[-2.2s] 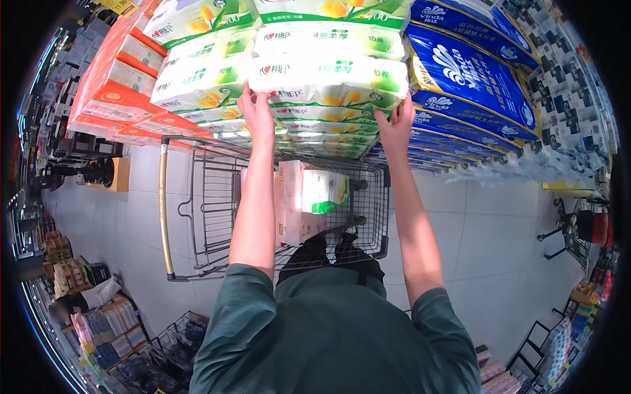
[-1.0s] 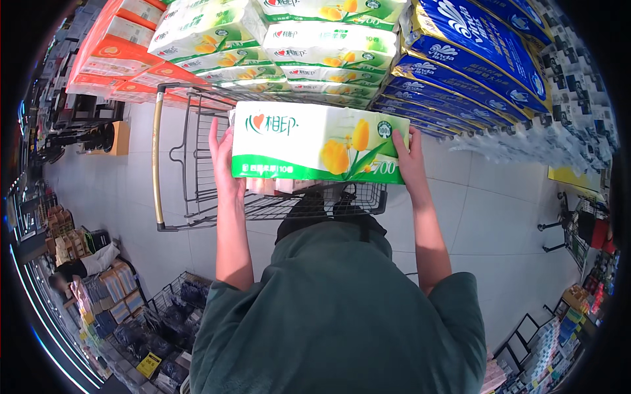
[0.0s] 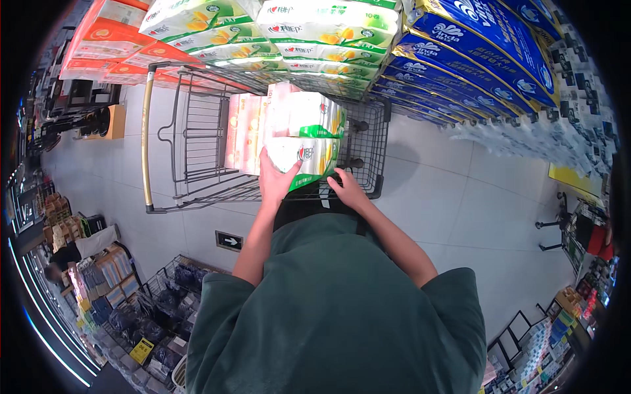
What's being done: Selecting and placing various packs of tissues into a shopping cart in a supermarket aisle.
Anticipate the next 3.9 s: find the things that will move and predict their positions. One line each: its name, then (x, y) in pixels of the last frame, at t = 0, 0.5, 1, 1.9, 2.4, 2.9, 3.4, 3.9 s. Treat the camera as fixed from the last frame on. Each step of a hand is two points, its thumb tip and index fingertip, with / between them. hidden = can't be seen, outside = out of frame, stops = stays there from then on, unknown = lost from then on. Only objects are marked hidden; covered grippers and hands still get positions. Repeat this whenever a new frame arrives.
green and white tulip tissue pack: (194, 12) (194, 12) (194, 12) (207, 5) (209, 20) (297, 123) (335, 114) (338, 119)
left hand: (299, 164)/(268, 146) (311, 163)/(283, 141) (245, 28)/(231, 20) (156, 20)/(156, 24) (141, 51)/(129, 42) (249, 127)/(236, 99) (344, 123)/(310, 96) (338, 124)/(313, 97)
right hand: (329, 180)/(336, 168) (346, 178)/(351, 171) (361, 35)/(366, 28) (237, 20)/outside (297, 10)/outside (366, 117)/(362, 119) (357, 153)/(365, 148) (349, 181)/(353, 175)

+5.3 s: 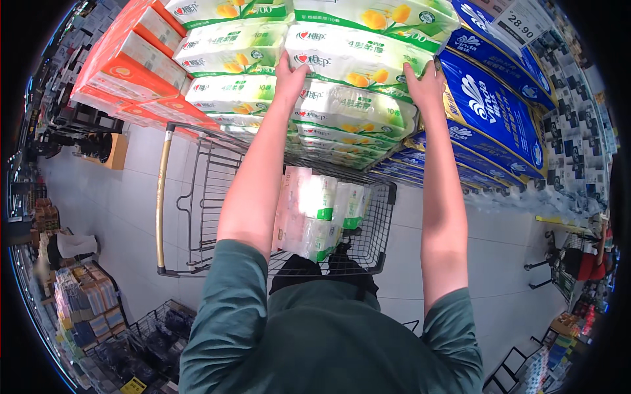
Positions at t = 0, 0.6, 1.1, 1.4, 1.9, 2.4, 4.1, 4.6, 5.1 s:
green and white tulip tissue pack: (350, 59) (354, 62) (352, 61) (354, 65) (385, 141) (335, 248) (410, 237) stops
wire shopping cart: (279, 209) (279, 209) (279, 209) (279, 209) (279, 209) (279, 209) (274, 211) (279, 215) (310, 217)
left hand: (307, 67)/(287, 53) (309, 78)/(299, 55) (303, 67)/(313, 33) (301, 61)/(306, 38) (332, 144)/(334, 132) (295, 268)/(284, 237) (168, 209)/(167, 203) (184, 221)/(178, 208) (210, 225)/(201, 215)
right hand: (404, 65)/(429, 60) (396, 82)/(424, 63) (397, 93)/(408, 49) (397, 98)/(408, 55) (436, 180)/(453, 138) (392, 265)/(388, 231) (280, 253)/(290, 240) (279, 270)/(289, 262) (311, 277)/(318, 271)

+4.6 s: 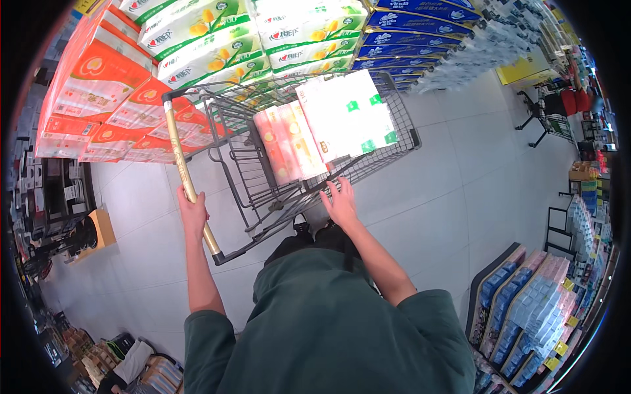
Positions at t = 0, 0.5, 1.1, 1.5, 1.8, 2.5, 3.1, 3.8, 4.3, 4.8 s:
wire shopping cart: (291, 153) (317, 140) (341, 137) (342, 139) (342, 136) (351, 128) stops
blue Vinda toilet paper pack: outside outside outside outside outside outside outside (422, 4) (440, 27) (427, 65)
left hand: (202, 195)/(189, 185) (231, 179)/(218, 174) (261, 171)/(249, 163) (269, 168)/(261, 167) (272, 160)/(255, 156) outside outside/(352, 12) (388, 9)/(365, 11) (434, 60)/(405, 49) (446, 167)/(417, 172)
right hand: (321, 194)/(326, 183) (355, 183)/(357, 176) (391, 181)/(386, 166) (405, 175)/(396, 164) (450, 93)/(445, 86) (464, 12)/(470, 14) (469, 19)/(477, 24) (466, 16)/(456, 18) (474, 19)/(463, 19) (434, 20)/(427, 14)

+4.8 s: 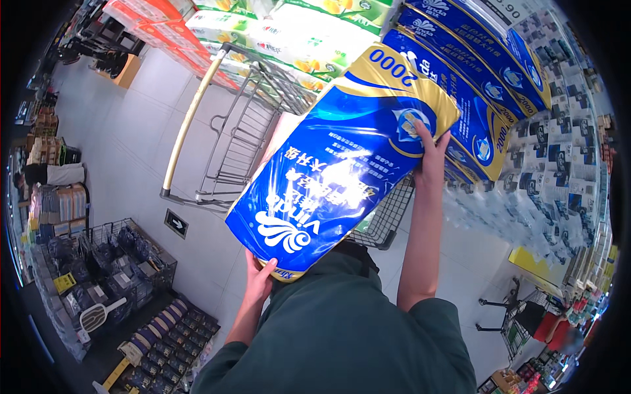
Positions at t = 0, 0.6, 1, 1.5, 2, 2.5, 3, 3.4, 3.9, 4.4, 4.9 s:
blue Vinda toilet paper pack: (340, 163) (281, 182) (282, 176) (293, 172) (279, 167) stops
blue Vinda toilet paper pack: (458, 113) (458, 113) (458, 113) (458, 113) (440, 105) (439, 104) (443, 103) (445, 103) (442, 107) (448, 117) (416, 203)
left hand: (275, 260)/(258, 238) (264, 266)/(250, 259) (262, 257)/(250, 253) (259, 258)/(243, 252) (368, 137)/(358, 128) (392, 82)/(381, 90) (394, 84)/(382, 87) (386, 71)/(376, 85) (382, 77)/(376, 85) (363, 95)/(362, 101) (324, 274)/(333, 261)
right hand: (418, 125)/(438, 118) (322, 120)/(344, 111) (324, 113)/(348, 109) (335, 126)/(347, 119) (478, 166)/(470, 173) (482, 158)/(468, 161) (484, 154)/(478, 165) (494, 154)/(481, 182) (488, 169)/(485, 180) (498, 197)/(494, 187) (494, 211)/(488, 196)

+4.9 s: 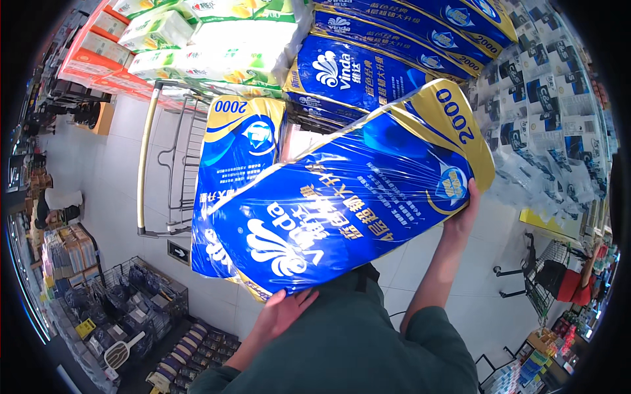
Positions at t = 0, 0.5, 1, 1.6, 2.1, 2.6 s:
blue Vinda toilet paper pack: (345, 197) (352, 188) (351, 190) (320, 197) (321, 190) (316, 194)
left hand: (279, 286)/(295, 269) (289, 272)/(288, 258) (327, 300)/(318, 280) (316, 290)/(308, 277) (313, 281)/(308, 270) (311, 280)/(306, 273)
right hand: (474, 178)/(464, 161) (445, 141)/(434, 133) (416, 113)/(407, 107) (357, 123)/(365, 106) (356, 114)/(367, 104) (337, 170)/(360, 141)

